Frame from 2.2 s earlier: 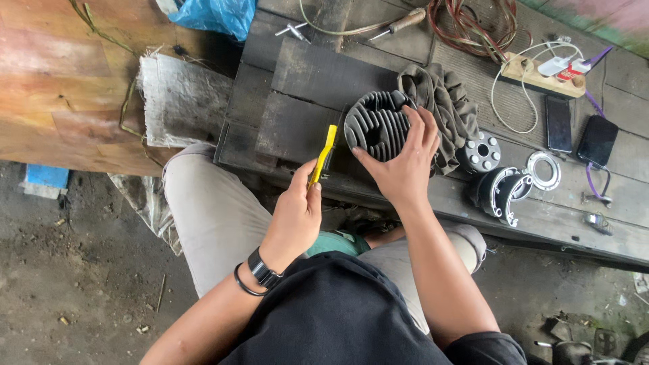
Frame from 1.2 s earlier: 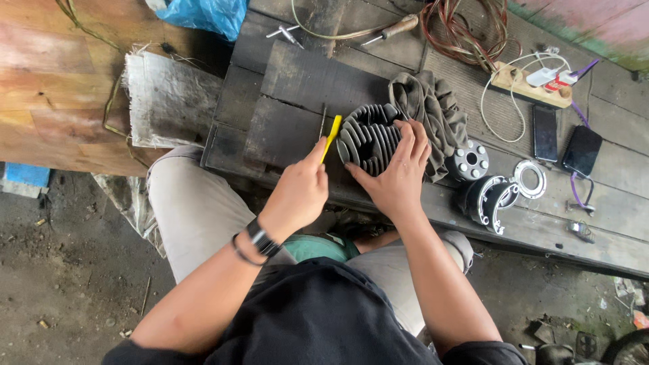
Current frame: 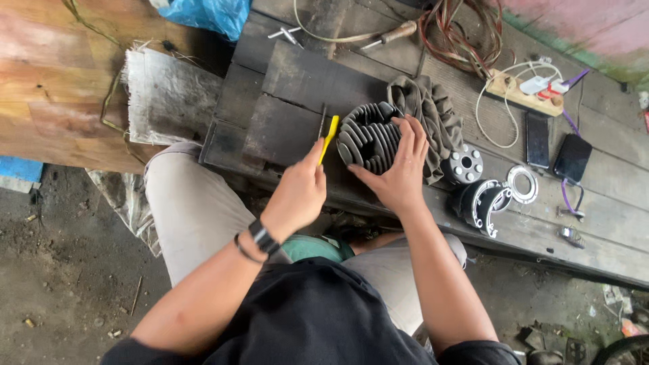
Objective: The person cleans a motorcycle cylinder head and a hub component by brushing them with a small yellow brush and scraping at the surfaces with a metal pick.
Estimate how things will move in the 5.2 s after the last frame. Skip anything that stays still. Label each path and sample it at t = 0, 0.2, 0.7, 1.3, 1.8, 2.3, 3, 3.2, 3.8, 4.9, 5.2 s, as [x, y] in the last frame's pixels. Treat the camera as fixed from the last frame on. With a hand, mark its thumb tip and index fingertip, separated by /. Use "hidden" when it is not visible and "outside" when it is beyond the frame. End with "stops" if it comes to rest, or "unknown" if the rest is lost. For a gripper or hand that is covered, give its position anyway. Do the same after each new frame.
yellow wire brush: [326, 145] [313, 139] [321, 159] [319, 147] [323, 160] [335, 149] [353, 146] [332, 135] [310, 119] [335, 146] [303, 134]
left hand: [316, 177]/[321, 146] [303, 165]/[309, 136] [314, 186]/[319, 155] [313, 177]/[317, 146] [316, 195]/[318, 159] [324, 177]/[329, 157] [346, 143]/[342, 142] [323, 132]/[317, 132] [302, 118]/[298, 120] [324, 144]/[323, 147] [293, 142]/[291, 140]
right hand: [349, 169]/[393, 120] [352, 171]/[391, 119] [353, 178]/[387, 121] [360, 176]/[388, 117] [362, 175]/[390, 116] [361, 172]/[394, 112] [365, 179]/[396, 116] stops

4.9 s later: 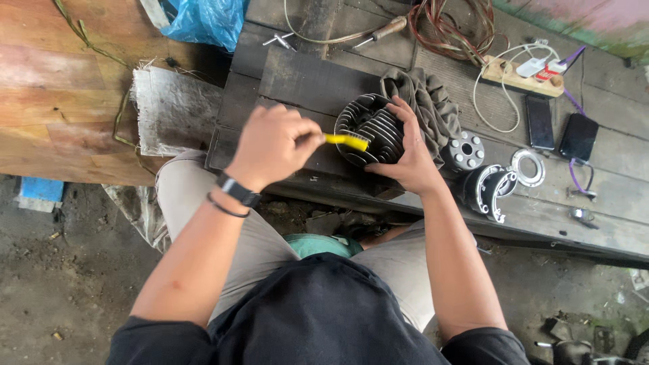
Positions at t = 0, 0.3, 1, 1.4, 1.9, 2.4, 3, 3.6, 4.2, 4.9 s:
yellow wire brush: [331, 138] [298, 129] [312, 177] [309, 152] [330, 156] [314, 169] [319, 169] [324, 186] [321, 180] [355, 197]
finned metal cylinder head: [370, 130] [370, 131] [383, 143] [392, 152] [385, 148] [361, 157] [362, 149] [367, 154] [406, 132] [385, 151]
left hand: [319, 137]/[319, 141] [289, 137]/[288, 136] [302, 195]/[311, 192] [303, 169]/[308, 167] [325, 173]/[328, 172] [307, 186]/[314, 160] [312, 188]/[316, 164] [317, 209]/[323, 183] [314, 206]/[321, 182] [335, 214]/[355, 187]
right hand: [363, 169]/[389, 104] [363, 171]/[389, 107] [354, 170]/[411, 120] [354, 178]/[421, 149] [350, 166]/[405, 144] [346, 193]/[372, 130] [341, 183]/[362, 128] [348, 198]/[371, 126] [401, 145]/[398, 122] [422, 142]/[382, 127]

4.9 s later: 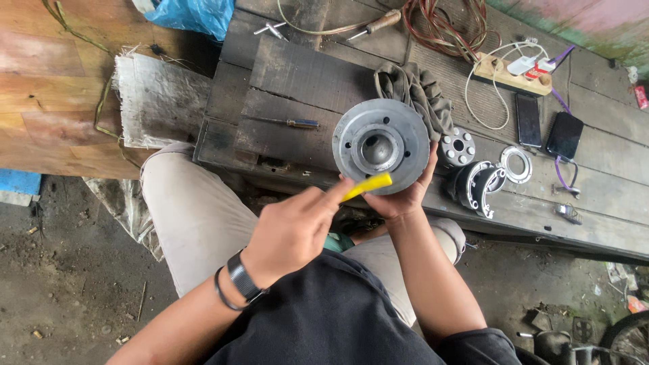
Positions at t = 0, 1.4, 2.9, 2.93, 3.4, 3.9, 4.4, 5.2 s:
yellow wire brush: [351, 193] [337, 134] [323, 158] [324, 159] [348, 143] [347, 154] [282, 128] [288, 101]
finned metal cylinder head: [380, 146] [369, 142] [366, 131] [365, 130] [368, 138] [372, 141] [378, 139] [366, 123]
left hand: [330, 210]/[351, 182] [369, 184]/[331, 116] [300, 177]/[326, 150] [300, 177]/[326, 151] [328, 169]/[349, 140] [331, 177]/[348, 149] [277, 137]/[280, 116] [295, 137]/[294, 124]
right hand: [418, 137]/[377, 122] [415, 113]/[403, 126] [405, 116]/[404, 97] [403, 116]/[403, 97] [395, 122]/[382, 104] [405, 126]/[393, 107] [410, 131]/[410, 101] [403, 123]/[391, 92]

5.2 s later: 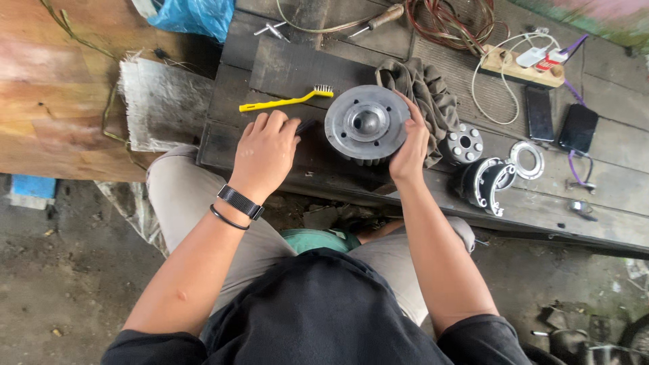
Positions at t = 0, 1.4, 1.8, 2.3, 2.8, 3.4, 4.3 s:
finned metal cylinder head: [367, 124] [367, 128] [359, 132] [359, 133] [364, 134] [358, 133] [359, 134]
dark-handled metal pick: hidden [464, 141] [441, 144] [440, 135] [435, 161] [398, 195] [465, 188]
left hand: [296, 140]/[295, 126] [370, 176]/[379, 94] [369, 179]/[373, 96] [372, 179]/[373, 96] [380, 177]/[376, 96] [366, 172]/[362, 94] [375, 177]/[354, 94]
right hand: [405, 123]/[392, 91] [415, 136]/[427, 138] [390, 135]/[402, 139] [390, 136]/[400, 137] [390, 155]/[400, 161] [367, 173]/[382, 169] [462, 224]/[427, 217]

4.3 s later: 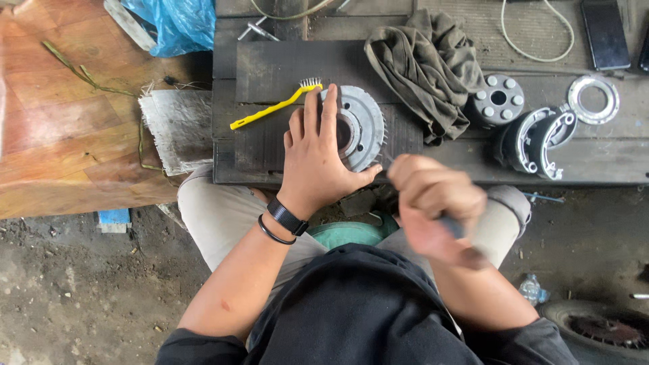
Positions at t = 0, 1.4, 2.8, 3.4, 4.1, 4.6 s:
dark-handled metal pick: [431, 206] [402, 194] [430, 172] [435, 123] [422, 84] [446, 88]
right hand: [447, 241]/[420, 224] [401, 223]/[376, 216] [488, 204]/[427, 183] [497, 104]/[439, 128] [476, 28]/[436, 80] [521, 56]/[462, 89]

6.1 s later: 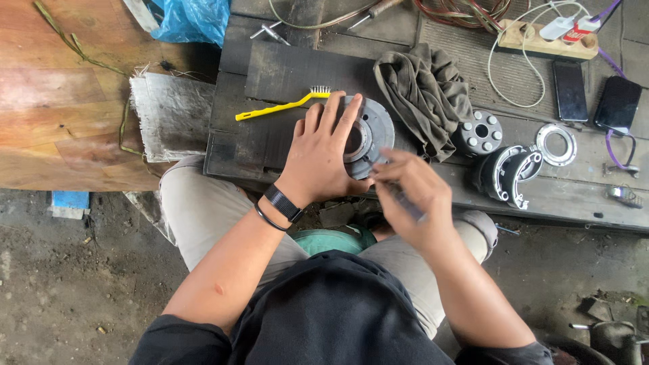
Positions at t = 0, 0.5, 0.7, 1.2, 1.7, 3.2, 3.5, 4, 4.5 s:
finned metal cylinder head: [356, 137] [354, 136] [356, 136] [355, 137] [356, 138] [371, 137] [371, 134] stops
dark-handled metal pick: [398, 194] [417, 135] [419, 151] [422, 149] [423, 152] [442, 138] [432, 120] [440, 142] [435, 152]
left hand: [367, 184]/[357, 95] [370, 184]/[357, 94] [368, 183]/[356, 94] [369, 185]/[359, 96] [369, 185]/[359, 96] [377, 187]/[336, 102] [372, 187]/[363, 103] [372, 179]/[365, 103] [371, 182]/[369, 104]
right hand: [373, 179]/[374, 183] [386, 128]/[403, 134] [383, 147]/[402, 149] [392, 138]/[407, 147] [389, 145]/[406, 153] [417, 127]/[434, 136] [402, 108]/[418, 115] [416, 128]/[428, 136] [405, 135]/[420, 147]

